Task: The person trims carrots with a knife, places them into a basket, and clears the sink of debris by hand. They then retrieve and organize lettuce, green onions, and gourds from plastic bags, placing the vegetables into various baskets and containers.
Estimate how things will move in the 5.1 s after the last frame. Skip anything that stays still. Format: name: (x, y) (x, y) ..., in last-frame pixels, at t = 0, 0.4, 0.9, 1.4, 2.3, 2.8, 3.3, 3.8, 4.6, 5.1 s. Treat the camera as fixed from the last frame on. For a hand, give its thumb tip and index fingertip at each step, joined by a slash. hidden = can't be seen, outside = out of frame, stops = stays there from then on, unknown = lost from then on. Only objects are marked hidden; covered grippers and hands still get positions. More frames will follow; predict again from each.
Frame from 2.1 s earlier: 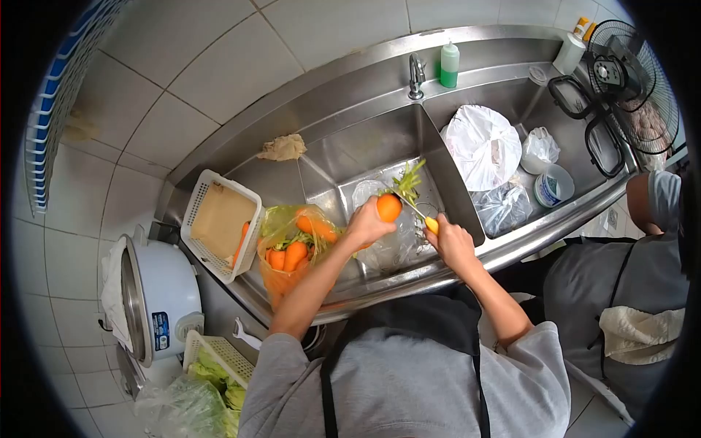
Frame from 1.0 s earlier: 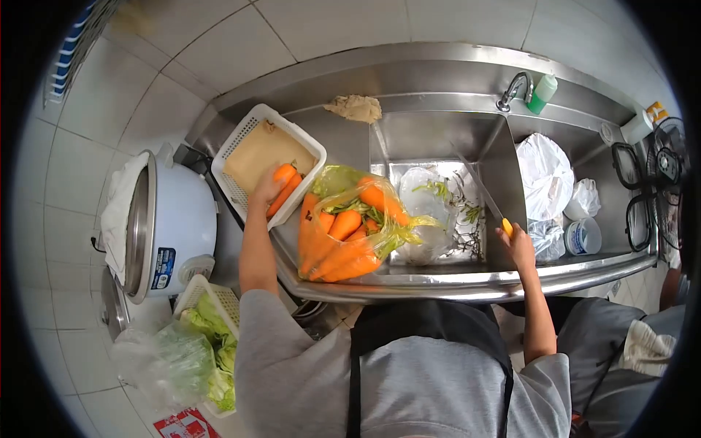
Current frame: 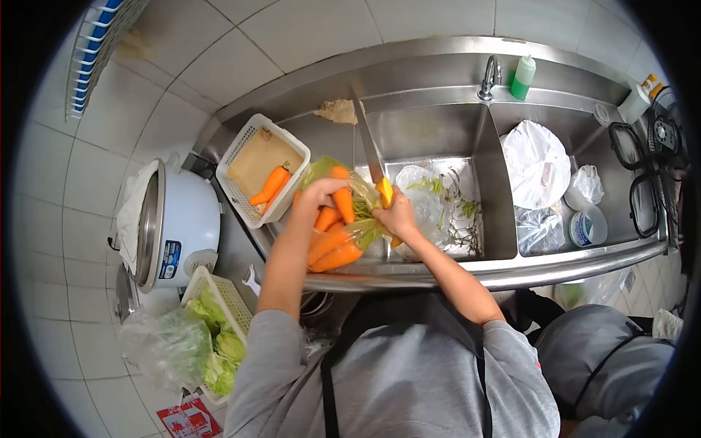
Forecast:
knife with yellow handle: (375, 162) (397, 164) (431, 184) (419, 159) (442, 167) (364, 155) (350, 140) (411, 145) (419, 201) (463, 183)
yellow plastic bag of carrots: (342, 221) (344, 213) (329, 214) (329, 214) (329, 214) (333, 217) (326, 215) (333, 224) stops
orange carrot: (342, 198) (308, 235) (398, 176) (446, 187) (269, 162) (265, 170) stops
orange carrot: hidden hidden hidden hidden (319, 212) (331, 214) (315, 221) (341, 177) (391, 173) (367, 168)
left hand: (353, 182)/(350, 186) (313, 242)/(328, 222) (398, 190)/(394, 164) (437, 201)/(437, 166) (257, 151)/(261, 150) (335, 222)/(327, 205) (312, 234)/(327, 206) (349, 189)/(353, 168) (390, 189)/(387, 163) (377, 180)/(371, 156)
right hand: (376, 206)/(387, 189) (401, 200)/(416, 194) (444, 219)/(458, 219) (444, 203)/(456, 199) (452, 200)/(463, 211) (364, 197)/(385, 182) (358, 178)/(371, 168) (399, 194)/(413, 195) (424, 234)/(439, 241) (458, 204)/(471, 208)

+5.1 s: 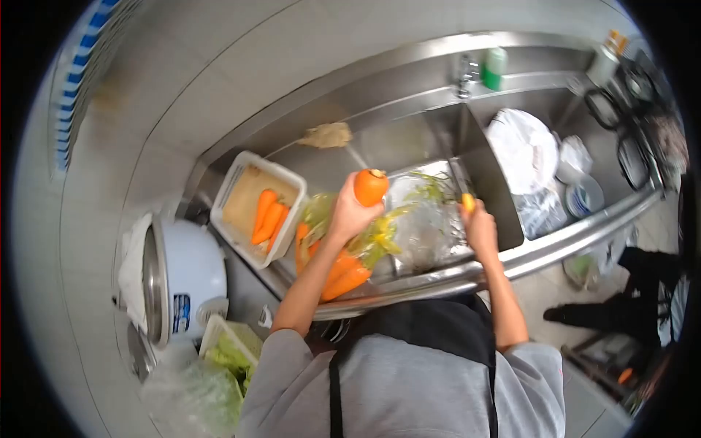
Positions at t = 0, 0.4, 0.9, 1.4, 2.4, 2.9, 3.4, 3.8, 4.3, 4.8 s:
knife with yellow handle: (461, 184) (454, 193) (423, 190) (363, 189) (426, 207) (433, 175) (426, 190) (416, 199) (356, 196) (340, 189)
yellow plastic bag of carrots: (342, 252) (342, 252) (342, 252) (338, 242) (338, 250) (338, 250) (338, 250) (338, 250) (334, 244) (329, 240)
orange carrot: (369, 188) (245, 189) (250, 202) stops
orange carrot: hidden hidden (305, 252) (339, 262) (398, 196) (362, 190) (268, 209) (264, 201) stops
left hand: (381, 198)/(370, 176) (256, 191)/(238, 181) (303, 205)/(307, 202) (344, 272)/(339, 248) (404, 208)/(397, 189) (374, 199)/(362, 180) (274, 208)/(262, 195) (330, 236)/(331, 230) (354, 255)/(344, 232) (339, 257)/(325, 235)
right hand: (461, 205)/(473, 207) (455, 213)/(468, 219) (417, 216)/(435, 210) (373, 230)/(388, 215) (442, 242)/(457, 242) (448, 203)/(459, 210) (441, 215)/(454, 224) (425, 223)/(441, 229) (372, 234)/(386, 217) (356, 225)/(371, 208)

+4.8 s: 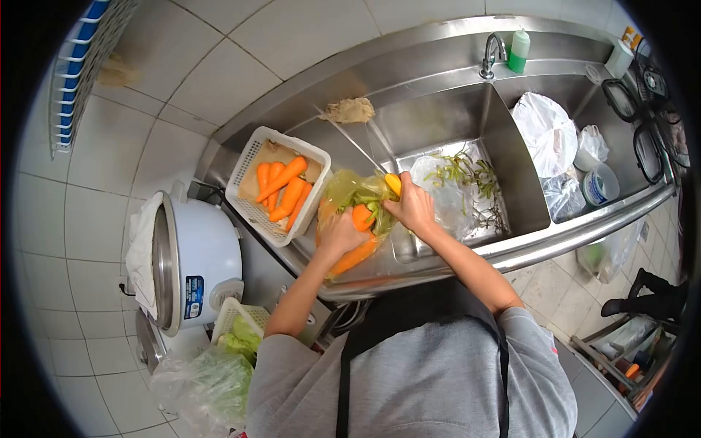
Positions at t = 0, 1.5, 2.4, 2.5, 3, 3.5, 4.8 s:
knife with yellow handle: (370, 161) (455, 180) (462, 159) (458, 159) (457, 162) stops
orange carrot: (359, 220) (424, 166) (251, 168) (245, 169) (250, 164) (238, 157) (252, 172)
left hand: (368, 234)/(352, 210) (421, 179)/(410, 157) (258, 170)/(242, 157) (257, 167)/(240, 153) (258, 170)/(244, 160) (236, 162)/(240, 157) (280, 177)/(282, 155)
right hand: (387, 199)/(403, 181) (470, 209)/(481, 216) (480, 185)/(487, 202) (476, 184)/(486, 200) (473, 187)/(480, 200) stops

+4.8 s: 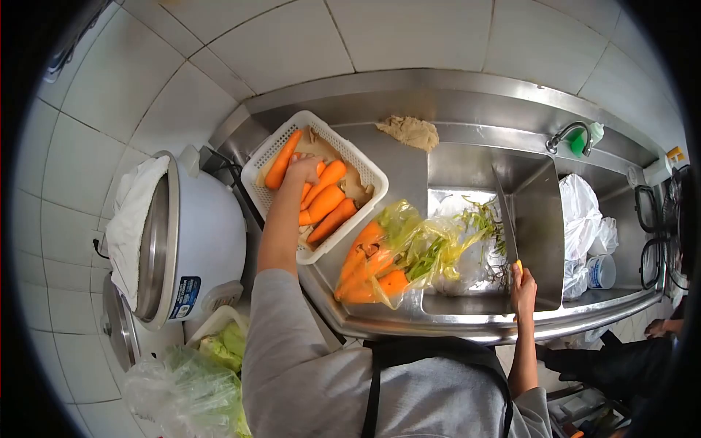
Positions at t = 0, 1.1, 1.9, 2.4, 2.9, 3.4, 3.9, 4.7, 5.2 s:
knife with yellow handle: (509, 232) (524, 232) (516, 228) (526, 231) (517, 230) (521, 230) (532, 234) (500, 236) (424, 196)
orange carrot: (325, 183) (325, 183) (327, 173) (318, 179) (322, 189) (320, 199) stops
orange carrot: (283, 160) (283, 160) (283, 160) (299, 150) (285, 168) stops
left hand: (315, 179)/(324, 154) (315, 176)/(306, 161) (341, 177)/(331, 151) (313, 150)/(301, 134) (299, 197)/(296, 188) (356, 215)/(364, 193) (315, 225)/(312, 210) (388, 256)/(385, 244) (381, 270)/(374, 243)
right hand: (517, 262)/(518, 278) (528, 264)/(525, 278) (524, 262)/(519, 275) (529, 264)/(524, 277) (522, 261)/(517, 272) (525, 262)/(518, 273) (531, 266)/(521, 277) (498, 269)/(502, 269) (418, 248)/(446, 228)

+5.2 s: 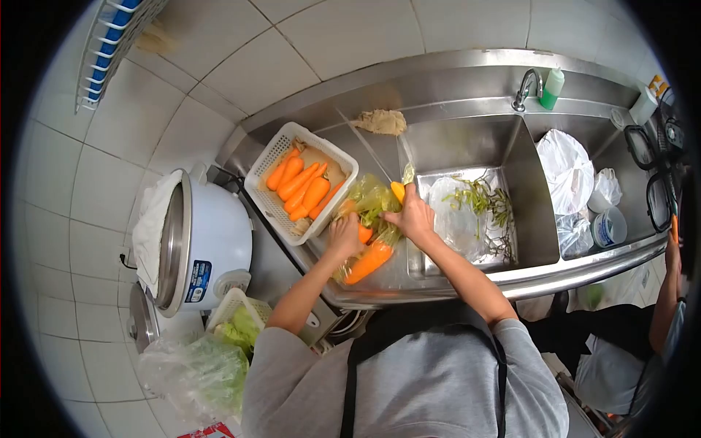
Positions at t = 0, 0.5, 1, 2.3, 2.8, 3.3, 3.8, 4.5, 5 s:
knife with yellow handle: (380, 164) (404, 166) (463, 196) (481, 188) (479, 186) (470, 186) (422, 182) (420, 186) (428, 226)
orange carrot: (359, 234) (329, 201) (425, 183) (297, 169) (322, 192) stops
orange carrot: hidden (346, 221) (346, 221) (346, 221) (346, 221) (348, 213) (363, 221) (367, 209) (398, 203)
left hand: (364, 242)/(354, 218) (342, 208)/(331, 183) (433, 200)/(425, 182) (288, 151)/(270, 150) (295, 191)/(288, 181) (348, 216)/(345, 204) (370, 233)/(365, 210) (377, 223)/(380, 197) (395, 216)/(390, 197)
right hand: (385, 210)/(408, 190) (406, 196)/(422, 200) (481, 227)/(487, 231) (494, 208)/(495, 225) (490, 205)/(490, 219) (486, 211)/(486, 223) (408, 222)/(438, 211) (427, 218)/(441, 221) (437, 256)/(452, 259)

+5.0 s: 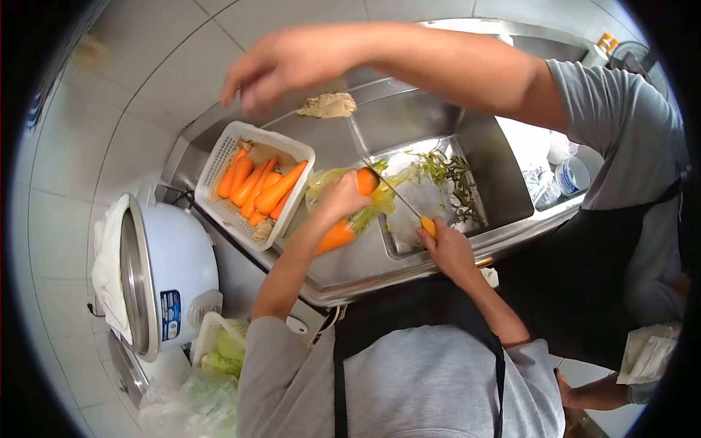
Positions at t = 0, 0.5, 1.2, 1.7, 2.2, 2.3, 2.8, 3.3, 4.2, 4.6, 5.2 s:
knife with yellow handle: (404, 200) (426, 189) (421, 191) (416, 208) (408, 220) (403, 233) (425, 232) (445, 242) (455, 269) (410, 418) (393, 428)
orange carrot: (365, 183) (390, 191) (227, 212) (186, 221) (192, 240) (188, 250) (216, 401) outside outside outside outside
left hand: (365, 197)/(355, 179) (387, 204)/(383, 179) (259, 210)/(232, 183) (161, 211)/(165, 207) (171, 235)/(178, 228) (169, 244)/(178, 237) (186, 400)/(202, 382) outside/(365, 431) outside outside outside
right hand: (421, 229)/(435, 229) (433, 205)/(445, 207) (433, 209)/(443, 220) (329, 191)/(332, 180) (245, 191)/(237, 179) (262, 220)/(246, 206) (279, 231)/(278, 212) (301, 257)/(292, 249) (473, 257)/(459, 263) (428, 422)/(428, 418) (404, 429)/(408, 424)

